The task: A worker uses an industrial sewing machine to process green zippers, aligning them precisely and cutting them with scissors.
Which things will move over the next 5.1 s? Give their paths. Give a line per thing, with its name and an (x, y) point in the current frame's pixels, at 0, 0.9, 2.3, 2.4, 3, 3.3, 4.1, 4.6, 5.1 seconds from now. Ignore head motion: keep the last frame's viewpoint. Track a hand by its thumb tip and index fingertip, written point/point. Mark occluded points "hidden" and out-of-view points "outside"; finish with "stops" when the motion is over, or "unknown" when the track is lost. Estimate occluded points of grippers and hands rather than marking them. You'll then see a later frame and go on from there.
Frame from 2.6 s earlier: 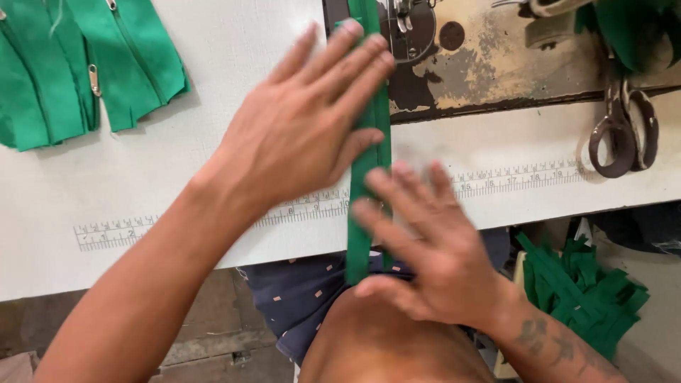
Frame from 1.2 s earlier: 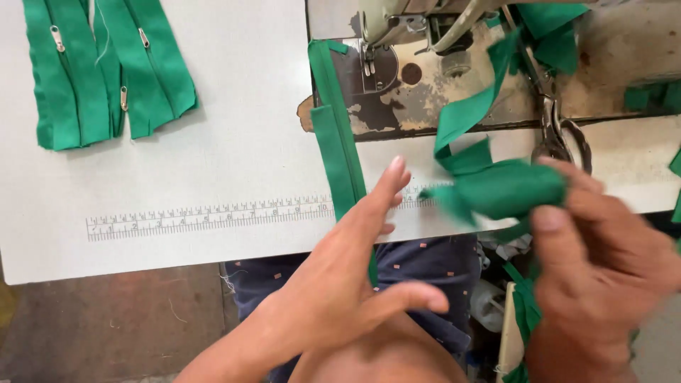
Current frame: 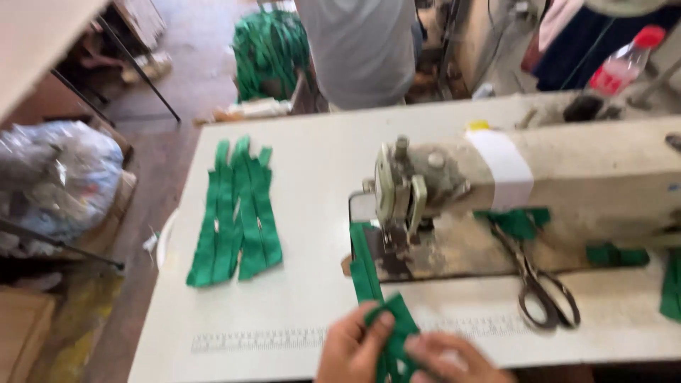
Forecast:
green zipper with metal pull: (369, 296) (369, 296) (369, 296) (369, 296) (373, 322) (372, 319) (374, 321) stops
green fabric strip: (396, 335) (421, 375) (413, 359) (391, 362) (402, 357) (397, 343) (396, 344) (391, 340) (399, 327)
left hand: (395, 323)/(401, 332) (415, 352)/(408, 340) (386, 308)/(381, 322) (381, 326)/(378, 339) (373, 270)/(376, 272) (374, 261)/(373, 262) (378, 266)/(379, 265) (385, 289)/(375, 268) (388, 306)/(374, 267)
right hand: (429, 369)/(432, 339) (432, 345)/(435, 335) (407, 358)/(427, 305) outside/(399, 366) (385, 307)/(376, 299) (391, 306)/(378, 297) (393, 309)/(384, 303) (396, 318)/(392, 308) (391, 294)/(384, 277)

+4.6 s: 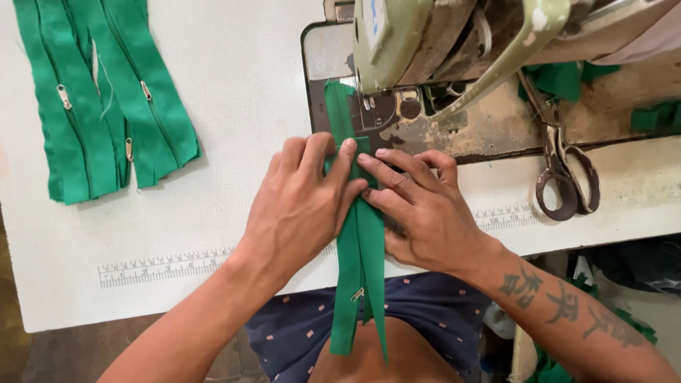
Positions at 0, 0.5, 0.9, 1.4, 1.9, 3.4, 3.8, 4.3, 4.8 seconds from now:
green zipper with metal pull: (351, 218) (353, 226) (349, 216) (349, 214) (352, 214) (364, 184) (366, 182) (368, 174) (368, 174)
green fabric strip: (372, 243) (384, 226) (378, 221) (375, 218) (374, 217) (393, 206) (393, 204) stops
left hand: (364, 177)/(349, 145) (368, 197)/(348, 143) (362, 221)/(347, 166) (363, 222)/(349, 174) (361, 220)/(352, 180) (373, 190)/(367, 146) (370, 191)/(367, 147) (374, 183)/(365, 141) (371, 185)/(364, 143)
right hand: (378, 213)/(373, 199) (375, 184)/(365, 161) (362, 201)/(356, 164) (358, 205)/(359, 168) (359, 204)/(354, 166) (382, 170)/(369, 126) (380, 171)/(386, 110) (378, 156)/(380, 105) (379, 159)/(380, 104)

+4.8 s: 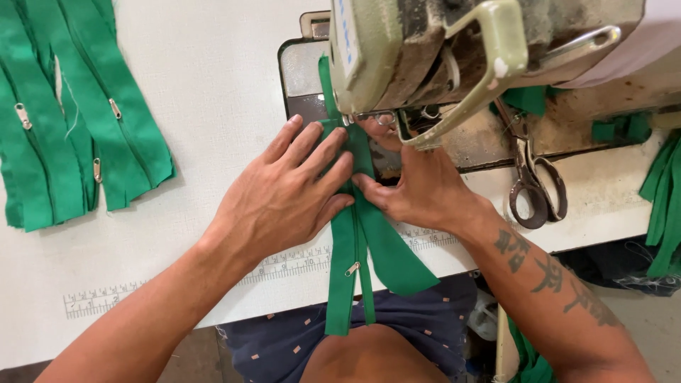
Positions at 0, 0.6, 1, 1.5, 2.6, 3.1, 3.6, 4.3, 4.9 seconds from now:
green zipper with metal pull: (348, 191) (346, 192) (346, 192) (349, 205) (354, 205) (349, 200) (348, 200) (351, 196) (349, 202)
left hand: (352, 201)/(343, 160) (351, 199)/(344, 163) (351, 198)/(348, 155) (351, 202)/(351, 160) (354, 197)/(354, 163) (353, 203)/(342, 177) (351, 204)/(346, 171) (354, 203)/(355, 159) (350, 208)/(352, 162)
right hand: (358, 175)/(358, 122) (357, 179)/(358, 114) (357, 179)/(361, 112) (362, 169)/(366, 123) (392, 117)/(422, 89) (439, 82)/(373, 110) (483, 115)/(480, 111) (634, 157)/(668, 115) (425, 114)/(422, 90)

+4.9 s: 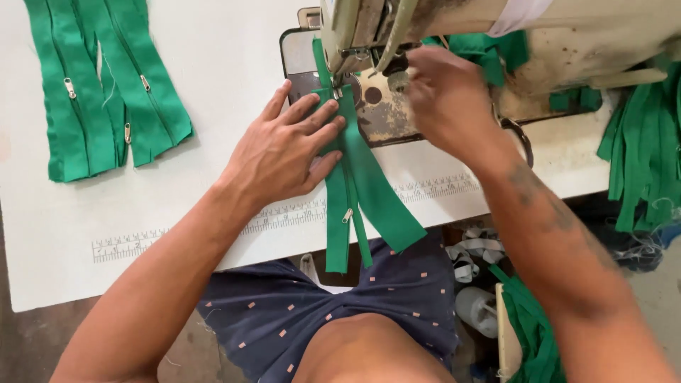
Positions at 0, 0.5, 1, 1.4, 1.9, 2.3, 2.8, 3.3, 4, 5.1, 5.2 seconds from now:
green zipper with metal pull: (342, 156) (339, 159) (341, 155) (338, 157) (345, 163) (344, 156) (344, 159) (338, 159) (329, 122) (329, 110) (329, 111)
green fabric strip: (369, 176) (367, 178) (369, 171) (368, 167) (367, 167) (361, 167) (362, 176) (357, 175) (350, 141) (352, 127) (352, 127)
left hand: (342, 159)/(343, 122) (339, 160)/(341, 124) (343, 173)/(342, 124) (361, 233)/(351, 191) (350, 184)/(346, 155) (360, 188)/(354, 159) (358, 193)/(353, 162) (348, 212)/(349, 158) (337, 175)/(335, 139) (339, 162)/(335, 149) (339, 163)/(334, 146)
right hand: (401, 79)/(398, 63) (419, 78)/(431, 97) (411, 99)/(428, 104) (405, 203)/(426, 190) (370, 239)/(374, 225) (364, 245)/(361, 240) (376, 182)/(379, 154) (349, 208)/(348, 158) (346, 168)/(340, 136) (365, 193)/(369, 188) (370, 190)/(374, 184)

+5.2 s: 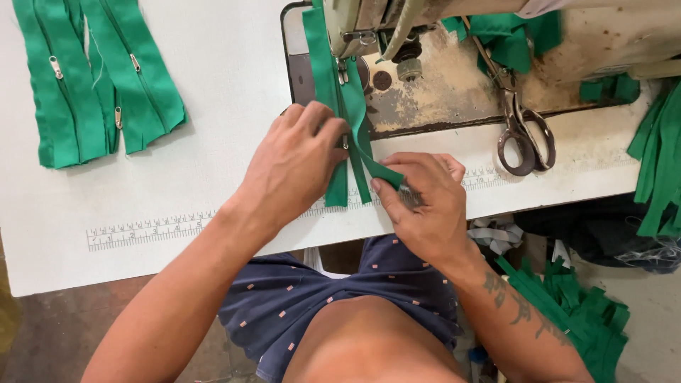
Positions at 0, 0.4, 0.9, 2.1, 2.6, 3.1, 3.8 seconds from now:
green zipper with metal pull: (333, 94) (334, 91) (333, 93) (332, 96) (331, 97) (325, 59) (318, 35)
green fabric strip: (358, 112) (360, 107) (358, 110) (354, 108) (353, 106) (350, 76) (347, 64)
left hand: (342, 151)/(338, 133) (336, 157)/(341, 154) (349, 175)/(349, 161) (352, 171)/(355, 153) (349, 172)/(342, 148) (340, 140)/(338, 118) (336, 138)/(340, 124)
right hand: (375, 182)/(380, 176) (381, 183)/(390, 183) (365, 190)/(385, 197) (361, 183)/(352, 140) (357, 184)/(346, 158) (353, 151)/(341, 125) (352, 155)/(346, 138)

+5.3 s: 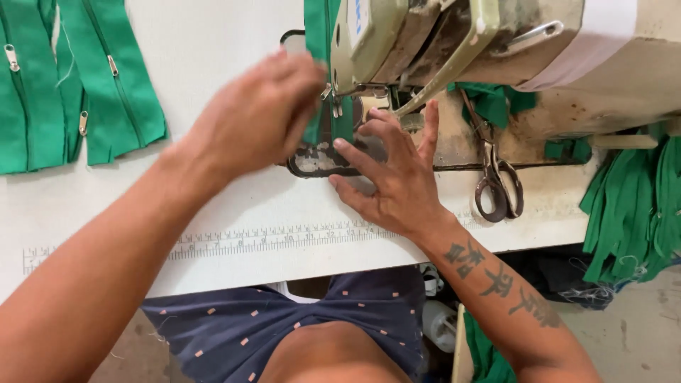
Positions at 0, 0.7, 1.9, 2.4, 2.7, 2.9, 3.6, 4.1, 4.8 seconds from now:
green zipper with metal pull: (318, 32) (327, 28) outside (243, 52) (171, 107) (106, 157) (212, 226) (213, 212) (212, 215)
green fabric strip: (342, 101) (337, 27) outside (269, 63) (215, 126) (168, 181) (239, 229) (239, 220) (239, 221)
large metal scissors: (490, 156) (490, 156) (490, 156) (490, 156) (490, 156) (490, 156) (454, 229) (356, 228) (398, 220)
left hand: (313, 101)/(330, 93) (338, 46)/outside (333, 22)/outside unknown
right hand: (331, 173)/(336, 144) (332, 163)/(334, 125) unknown

